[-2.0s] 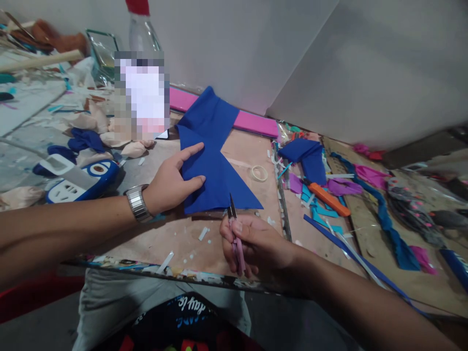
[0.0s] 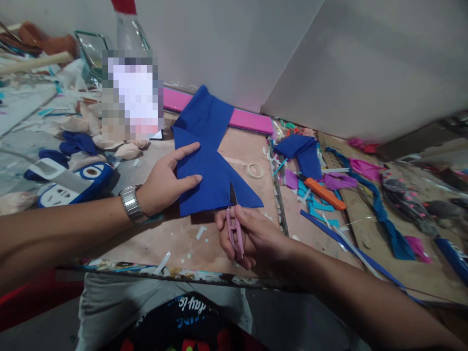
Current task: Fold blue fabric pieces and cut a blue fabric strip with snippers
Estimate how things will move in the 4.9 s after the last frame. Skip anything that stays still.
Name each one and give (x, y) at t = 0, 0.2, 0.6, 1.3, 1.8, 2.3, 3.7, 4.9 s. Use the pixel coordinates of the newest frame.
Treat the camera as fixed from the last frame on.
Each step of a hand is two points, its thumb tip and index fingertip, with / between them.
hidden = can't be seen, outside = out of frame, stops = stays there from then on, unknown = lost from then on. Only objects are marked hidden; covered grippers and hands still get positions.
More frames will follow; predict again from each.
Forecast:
right hand: (232, 203)/(217, 226) (228, 206)/(210, 227) (230, 207)/(214, 232) (236, 206)/(230, 235) stops

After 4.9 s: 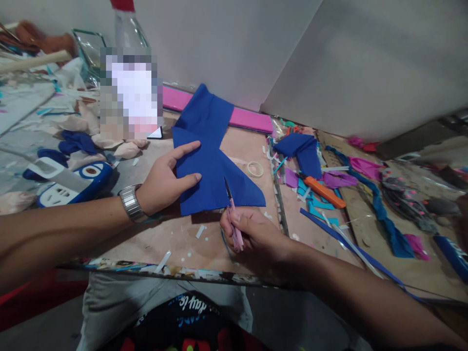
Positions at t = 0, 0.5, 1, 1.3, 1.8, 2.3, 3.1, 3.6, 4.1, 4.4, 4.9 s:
large blue fabric piece: (207, 154) (207, 155) (208, 154) (208, 154) (206, 153) (207, 155) (211, 160) (210, 163) stops
pink snippers: (233, 214) (235, 214) (236, 212) (237, 207) (241, 207) (242, 208) (242, 211) (240, 220) (241, 218) (241, 220) (241, 222)
left hand: (203, 174)/(202, 143) (204, 175)/(202, 143) (205, 178)/(204, 142) (203, 177)/(201, 142) (196, 168)/(194, 137) (200, 172)/(202, 146) (200, 169)/(205, 163) (205, 173)/(206, 163) (207, 177)/(208, 171) stops
right hand: (228, 208)/(227, 233) (229, 208)/(227, 233) (231, 205)/(228, 230) (235, 200)/(231, 225) (237, 201)/(240, 227) (236, 206)/(241, 231) (235, 210)/(231, 229) (235, 222)/(232, 242) (237, 216)/(237, 244) (235, 221)/(245, 253) (233, 220)/(243, 252)

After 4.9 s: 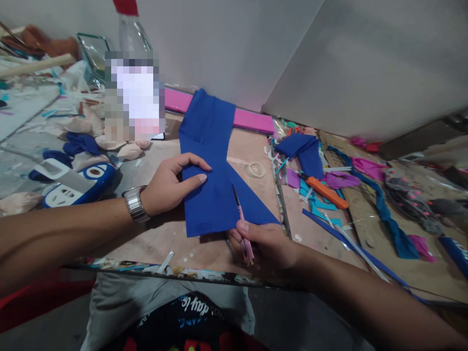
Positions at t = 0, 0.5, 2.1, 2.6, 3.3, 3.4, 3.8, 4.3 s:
large blue fabric piece: (211, 166) (211, 166) (209, 173) (209, 172) (209, 172) (209, 172) (209, 172) (212, 177)
left hand: (207, 175)/(209, 170) (206, 172)/(208, 161) (204, 174)/(209, 167) (205, 173)/(209, 167) (204, 173)/(208, 168) (204, 173)/(209, 167) (201, 165)/(199, 148) (206, 173)/(204, 156)

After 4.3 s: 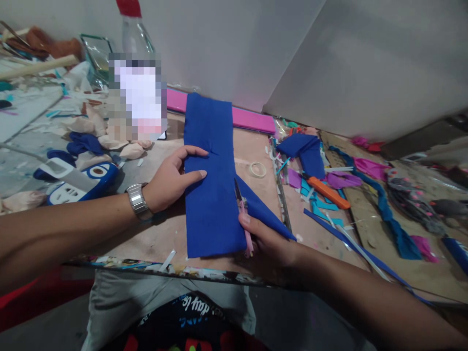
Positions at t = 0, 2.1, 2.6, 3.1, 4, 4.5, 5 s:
large blue fabric piece: (214, 176) (218, 188) (218, 187) (218, 185) (217, 185) (218, 190) (219, 192)
left hand: (208, 173)/(206, 156) (215, 187)/(217, 164) (216, 185)/(218, 165) (214, 183)/(216, 163) (214, 176)/(213, 159) (217, 186)/(217, 164) (218, 188)/(220, 168)
right hand: (238, 213)/(221, 236) (234, 206)/(216, 195) (237, 207)/(218, 202) unknown

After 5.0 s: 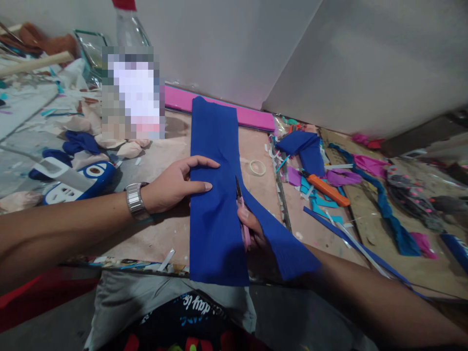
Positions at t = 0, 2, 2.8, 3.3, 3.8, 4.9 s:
large blue fabric piece: (218, 190) (218, 197) (218, 200) (220, 203) (219, 202) (215, 201)
left hand: (216, 187)/(218, 167) (219, 197)/(223, 166) (220, 202)/(226, 169) (219, 207)/(228, 173) (219, 206)/(228, 173) (218, 193)/(227, 162)

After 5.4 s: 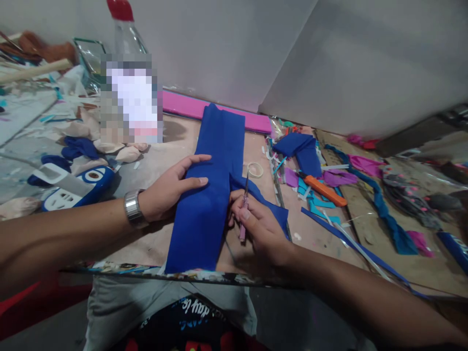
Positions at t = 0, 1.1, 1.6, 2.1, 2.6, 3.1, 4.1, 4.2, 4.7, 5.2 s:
large blue fabric piece: (209, 192) (212, 197) (214, 200) (217, 201) (210, 204) (208, 209) (213, 207) (212, 207) (211, 208) (209, 211)
pink snippers: (244, 206) (242, 212) (244, 212) (243, 209) (245, 211) (244, 215) (245, 210) (246, 212) (239, 211) (234, 218)
left hand: (214, 183)/(213, 159) (219, 194)/(217, 163) (219, 199)/(218, 162) (218, 202)/(218, 161) (215, 189)/(214, 177) (209, 186)/(217, 187) (218, 197)/(217, 163) (218, 197)/(216, 162) (218, 200)/(215, 162) (219, 204)/(223, 174)
right hand: (238, 206)/(236, 221) (238, 203)/(233, 226) (237, 202)/(233, 227) (236, 197)/(230, 217) (239, 203)/(239, 226) (242, 205)/(240, 235) (241, 201)/(241, 231) (241, 201)/(244, 233) (234, 203)/(229, 231) (227, 214)/(221, 236)

